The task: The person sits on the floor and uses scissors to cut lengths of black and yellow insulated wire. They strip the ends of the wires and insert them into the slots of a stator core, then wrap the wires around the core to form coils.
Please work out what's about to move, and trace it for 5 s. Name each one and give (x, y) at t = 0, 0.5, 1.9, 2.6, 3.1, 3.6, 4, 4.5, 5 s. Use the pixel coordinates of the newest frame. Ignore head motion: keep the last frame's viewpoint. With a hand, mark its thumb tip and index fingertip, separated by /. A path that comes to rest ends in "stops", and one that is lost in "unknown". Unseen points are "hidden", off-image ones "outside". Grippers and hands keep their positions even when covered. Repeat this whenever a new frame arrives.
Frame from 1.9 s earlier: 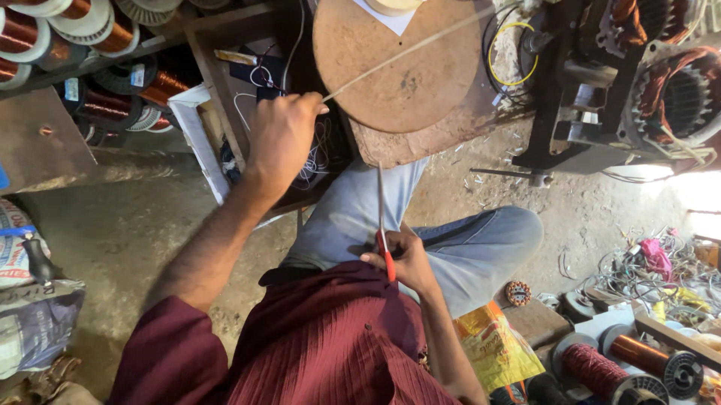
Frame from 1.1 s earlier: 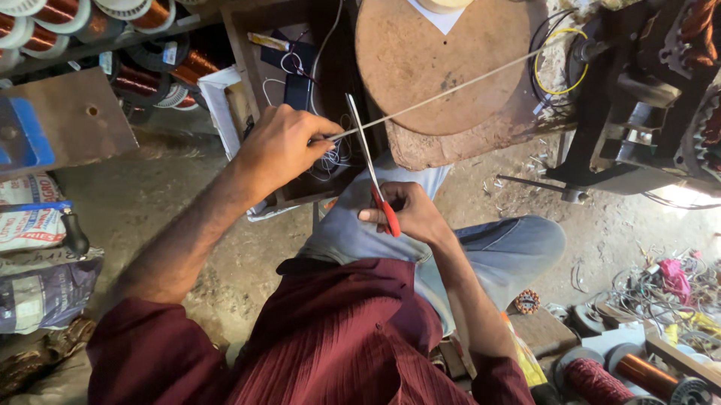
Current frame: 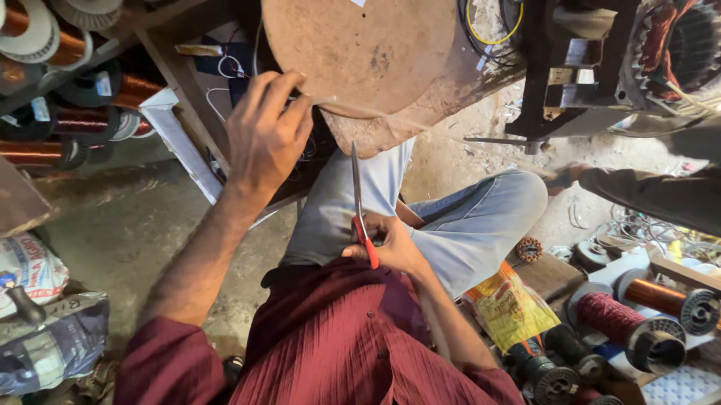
red-handled scissors: (360, 219) (377, 192) (445, 140) (408, 270) stops
long whitish insulation sleeve: (389, 116) (405, 83) hidden hidden hidden hidden hidden hidden hidden
yellow insulated wire: (493, 23) (493, 23) (493, 23) (493, 23) (447, 69) (401, 116) (364, 153) (390, 130) (381, 135)
short whitish sleeve piece: (294, 138) (319, 168) (354, 58) (447, 230) (459, 234) (467, 113) (416, 2) (446, 99) (427, 120)
pair of short whitish sleeve pieces: hidden hidden hidden hidden (466, 232) (473, 109) (423, 9) (419, 31) (419, 31)
left hand: (306, 108)/(305, 95) (311, 186)/(312, 173) (339, 86)/(351, 55) (443, 204)/(437, 196) unknown
right hand: (347, 256)/(360, 241) (362, 224)/(386, 216) (425, 192)/(442, 181) (451, 227)/(449, 223) (457, 233)/(455, 226) (451, 122)/(461, 108) (417, 22)/outside (437, 103)/(476, 67) (423, 124)/(452, 87)

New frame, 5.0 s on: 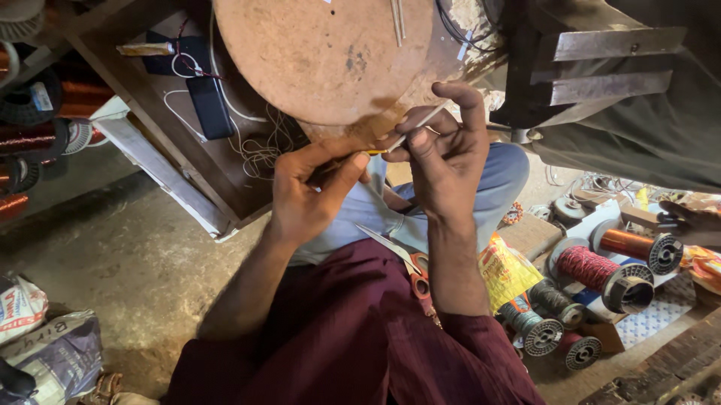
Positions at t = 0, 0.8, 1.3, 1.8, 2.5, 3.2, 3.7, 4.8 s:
red-handled scissors: (403, 255) (403, 255) (403, 255) (403, 255) (409, 261) (430, 231) (432, 226) (417, 270)
yellow insulated wire: (373, 152) (334, 144) (376, 168) (365, 176) (432, 197) (446, 178) (448, 194) (420, 213)
left hand: (362, 164)/(370, 143) (368, 167)/(367, 149) (394, 182)/(372, 138) (364, 178)/(363, 164) (424, 208)/(427, 196) (445, 224)/(445, 211) (441, 222)/(442, 213) (446, 253)/(451, 240)
right hand: (414, 133)/(440, 88) (405, 145)/(425, 127) (352, 177)/(366, 150) (378, 214)/(404, 169) (435, 287)/(428, 262) (408, 265)/(437, 255) (422, 240)/(439, 243) (470, 240)/(471, 248)

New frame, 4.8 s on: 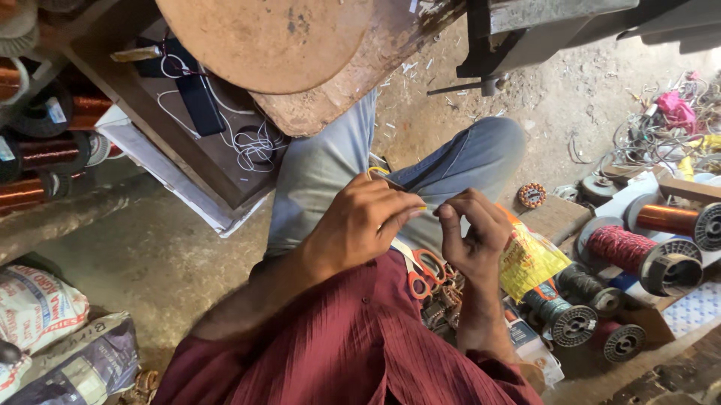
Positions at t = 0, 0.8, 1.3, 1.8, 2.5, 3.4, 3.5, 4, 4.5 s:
yellow insulated wire: (380, 171) (361, 158) hidden hidden (261, 176) (230, 178) (226, 175) hidden hidden
small dark scraping blade: hidden hidden hidden hidden hidden (363, 152) (425, 173) (391, 159) (352, 143)
left hand: (414, 214)/(418, 200) (398, 185)/(393, 179) (201, 58)/(191, 64) (252, 81)/(241, 91) (289, 141)/(279, 119) (213, 202)/(238, 129) (218, 181)/(239, 133) (240, 120)/(257, 99) (314, 129)/(326, 104)
right hand: (445, 201)/(446, 210) (483, 130)/(493, 119) unknown

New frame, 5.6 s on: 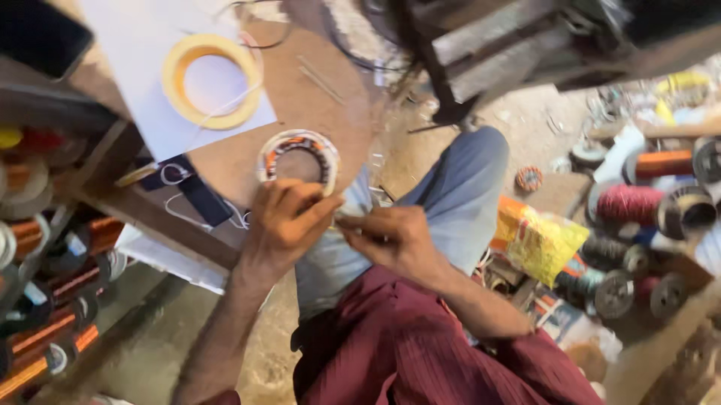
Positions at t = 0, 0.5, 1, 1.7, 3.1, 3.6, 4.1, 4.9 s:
small dark scraping blade: (351, 228) (361, 224) (369, 220) (363, 229) (360, 219) (359, 219) (360, 223) (368, 217)
left hand: (329, 214)/(339, 199) (332, 216)/(341, 198) (338, 214)/(341, 199) (336, 215)/(342, 205) (345, 215)/(345, 207) stops

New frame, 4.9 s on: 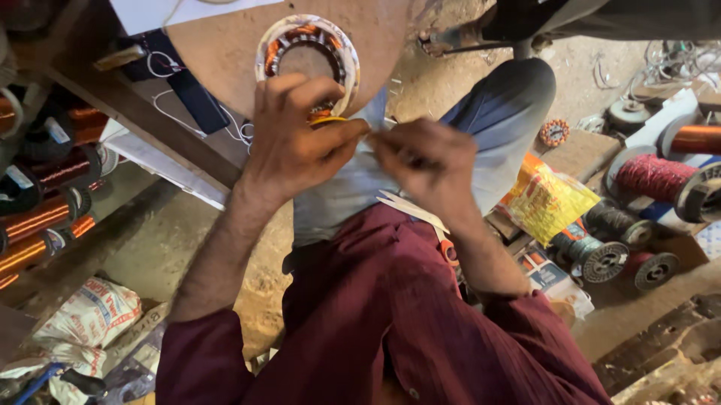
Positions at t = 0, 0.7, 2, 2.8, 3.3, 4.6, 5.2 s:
yellow insulated wire: (329, 120) (328, 118) (372, 137) (325, 126) (318, 116) (233, 198) (232, 151)
left hand: (358, 135)/(362, 126) (356, 137)/(361, 126) (340, 142)/(350, 119) (313, 135)/(314, 122) (323, 100)/(309, 90) (325, 122)/(318, 126) (332, 118)/(316, 127)
right hand: (379, 140)/(381, 127) (376, 142)/(378, 130) (417, 99)/(436, 70) (354, 132)/(359, 104) (349, 118)/(378, 88) (365, 104)/(407, 91) (367, 98)/(354, 95)

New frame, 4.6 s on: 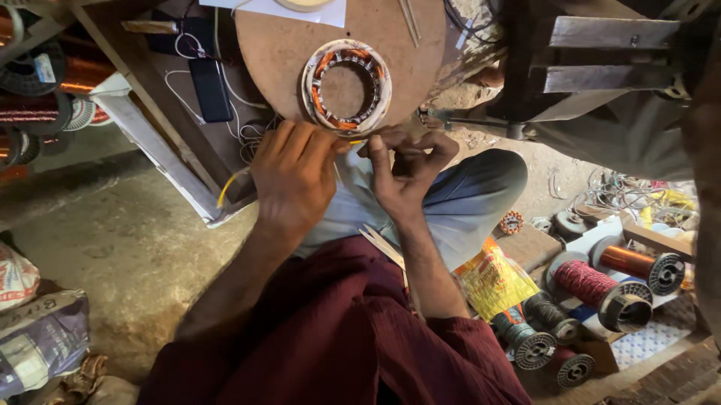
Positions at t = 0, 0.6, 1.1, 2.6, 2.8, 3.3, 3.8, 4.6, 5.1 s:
yellow insulated wire: (231, 183) (245, 140) (336, 148) (340, 143) (341, 143) (342, 141) (349, 140) (393, 181) hidden
left hand: (341, 142)/(335, 143) (347, 141)/(332, 143) (332, 162)/(326, 139) (330, 147)/(321, 136) (331, 148)/(323, 136) (332, 148)/(324, 135) (339, 146)/(333, 132) (366, 178)/(373, 159) (377, 132)/(366, 106)
right hand: (376, 140)/(416, 140) (380, 135)/(371, 128) (361, 136)/(369, 131) (357, 144)/(362, 134) (358, 146)/(362, 134) (370, 132)/(373, 120) (371, 133)/(372, 120) (407, 172)/(412, 156) (431, 107)/(433, 96)

